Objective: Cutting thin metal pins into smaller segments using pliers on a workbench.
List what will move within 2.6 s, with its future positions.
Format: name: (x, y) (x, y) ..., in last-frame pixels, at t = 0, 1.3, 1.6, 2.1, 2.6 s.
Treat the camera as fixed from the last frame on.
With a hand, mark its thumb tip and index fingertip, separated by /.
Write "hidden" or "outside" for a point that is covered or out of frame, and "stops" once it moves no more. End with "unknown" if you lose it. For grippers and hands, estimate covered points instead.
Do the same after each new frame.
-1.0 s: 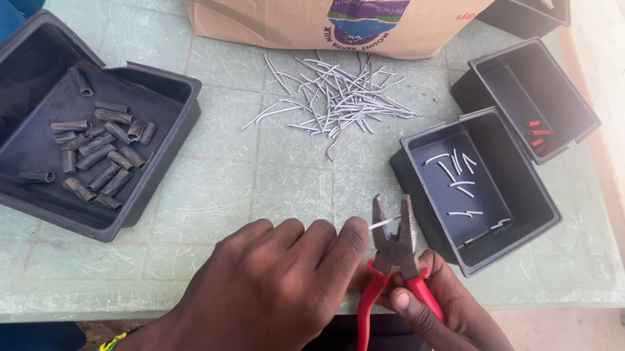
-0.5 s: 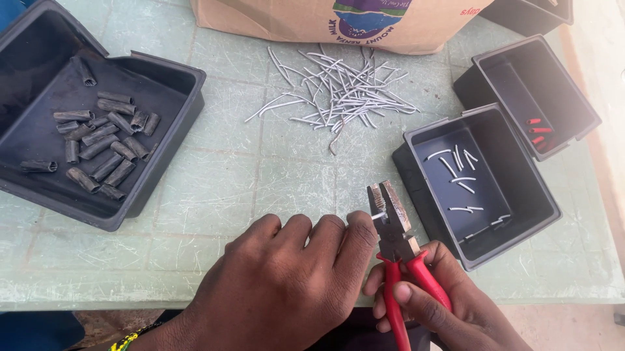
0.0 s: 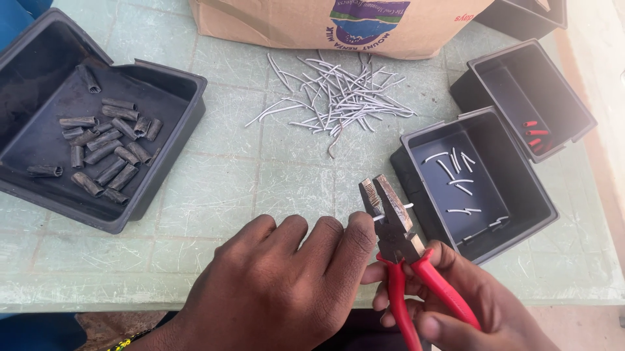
red-handled pliers: (402, 252) (384, 226) (381, 228) (384, 221) (392, 234)
thin silver metal pin: (379, 217) (351, 195) (352, 192) (352, 187) (352, 187)
left hand: (362, 242)/(354, 217) (364, 261)/(357, 193) (339, 199)/(374, 198) (352, 233)/(345, 177) (406, 313)/(392, 223)
right hand: (420, 325)/(403, 277) (399, 265)/(386, 245) (395, 270)/(382, 248) (409, 261)/(387, 237) (426, 283)/(395, 244)

